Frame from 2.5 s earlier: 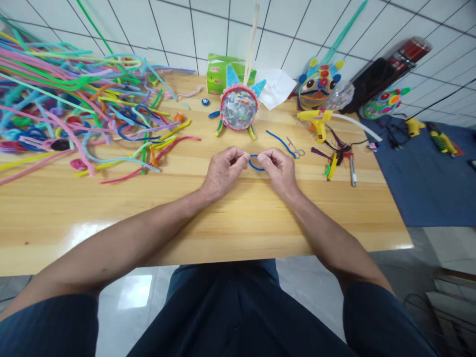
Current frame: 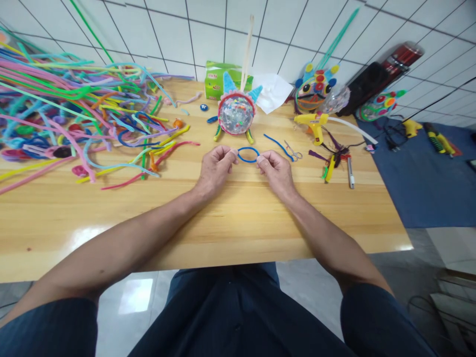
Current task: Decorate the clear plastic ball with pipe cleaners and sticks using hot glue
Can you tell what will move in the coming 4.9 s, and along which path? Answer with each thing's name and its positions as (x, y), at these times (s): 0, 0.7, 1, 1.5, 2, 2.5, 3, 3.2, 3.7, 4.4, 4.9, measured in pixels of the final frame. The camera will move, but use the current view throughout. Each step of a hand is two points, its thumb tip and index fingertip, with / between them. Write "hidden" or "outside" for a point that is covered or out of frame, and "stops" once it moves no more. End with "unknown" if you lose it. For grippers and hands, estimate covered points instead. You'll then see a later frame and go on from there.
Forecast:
blue pipe cleaner loop: (248, 155) (251, 156) (251, 159) (254, 165) (254, 165) (255, 165) (253, 163) (254, 164) (251, 160) stops
left hand: (241, 148)/(233, 159) (243, 147)/(234, 161) (244, 150)/(237, 163) (245, 158)/(242, 169) (245, 158)/(244, 168) (246, 157)/(244, 168) (245, 156)/(241, 166) (247, 156)/(242, 166) (246, 152)/(238, 162) (245, 151)/(238, 161) (243, 148)/(235, 160)
right hand: (253, 155)/(257, 165) (244, 166)/(252, 144) (246, 168)/(244, 146) (252, 159)/(254, 165) (255, 156)/(252, 167) (260, 151)/(253, 167) (259, 152)/(252, 167) (258, 153)/(252, 167) (257, 152)/(255, 166) (257, 150)/(261, 164) (262, 149)/(257, 154)

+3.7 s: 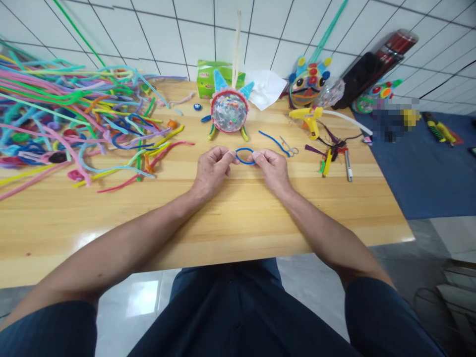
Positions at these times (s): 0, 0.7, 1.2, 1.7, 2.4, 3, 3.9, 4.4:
left hand: (239, 149)/(232, 160) (239, 148)/(232, 159) (237, 145)/(229, 158) (238, 144)/(232, 157) (236, 154)/(233, 157) (239, 161)/(239, 162) (246, 160)/(237, 165) (242, 153)/(231, 161)
right hand: (250, 148)/(250, 163) (250, 147)/(256, 161) (255, 145)/(252, 151) (252, 148)/(252, 155) (254, 150)/(250, 150) (237, 169)/(237, 152) (251, 152)/(251, 151) (256, 146)/(253, 159)

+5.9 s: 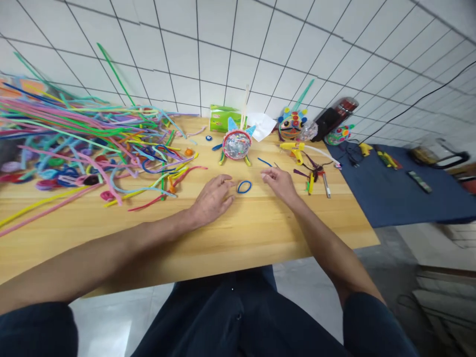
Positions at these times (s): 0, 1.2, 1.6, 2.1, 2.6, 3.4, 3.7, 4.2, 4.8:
short blue pipe cleaner: (267, 165) (248, 172) (252, 164) (261, 148) (269, 149) (268, 162) (262, 169) (259, 176) (261, 178)
left hand: (231, 195)/(235, 186) (240, 179)/(239, 176) (243, 166)/(241, 166) (240, 150)/(234, 159) (253, 162)/(241, 171) (255, 163)/(245, 172) (262, 165)/(253, 160) (263, 163)/(247, 162) (255, 157)/(246, 162)
right hand: (262, 175)/(260, 175) (253, 171)/(252, 174) (259, 162)/(256, 166) (270, 151)/(266, 157) (282, 142)/(282, 147) (273, 147)/(274, 149) (257, 165)/(258, 167) (254, 165)/(252, 165) (254, 167)/(255, 170)

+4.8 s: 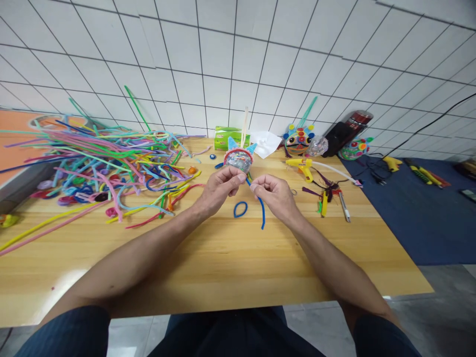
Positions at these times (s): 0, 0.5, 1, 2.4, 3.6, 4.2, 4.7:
short blue pipe cleaner: (259, 198) (265, 195) (261, 193) (258, 198) (273, 192) (263, 202) (249, 211)
left hand: (249, 176)/(242, 180) (252, 180)/(244, 179) (255, 184)/(246, 181) (255, 196)/(246, 199) (266, 197)/(254, 198) (259, 190)/(252, 191) (247, 195)/(245, 199)
right hand: (249, 187)/(252, 189) (250, 184)/(254, 186) (248, 183)/(252, 184) (256, 198)/(259, 204) (293, 177)/(298, 183) (274, 185)/(277, 189) (250, 198)/(251, 197)

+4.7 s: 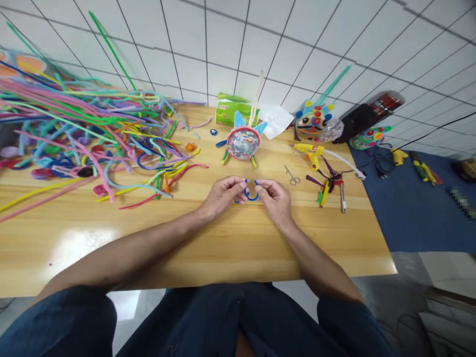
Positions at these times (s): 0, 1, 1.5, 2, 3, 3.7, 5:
yellow hot glue gun: (311, 152) (311, 152) (310, 150) (322, 147) (283, 179) stops
right hand: (254, 186)/(255, 183) (253, 190)/(249, 191) (311, 162)/(318, 156) (310, 154)/(310, 157) (278, 185)/(279, 177) stops

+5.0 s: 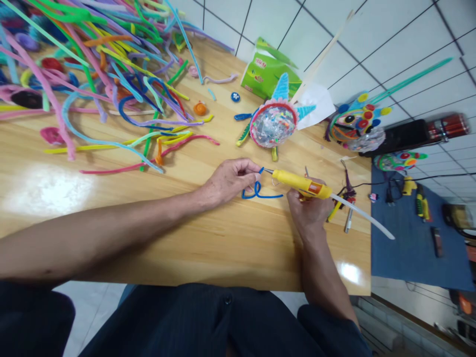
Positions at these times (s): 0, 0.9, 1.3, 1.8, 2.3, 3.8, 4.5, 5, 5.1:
short blue pipe cleaner: (260, 196) (260, 197) (260, 197) (261, 198) (262, 197) (260, 185) stops
yellow hot glue gun: (303, 184) (303, 185) (304, 185) (357, 167) (329, 149) (333, 150) stops
right hand: (296, 190)/(298, 182) (295, 191)/(297, 182) (295, 191)/(299, 182) (330, 170)/(334, 172) (319, 159)/(327, 158) (268, 175)/(265, 178) stops

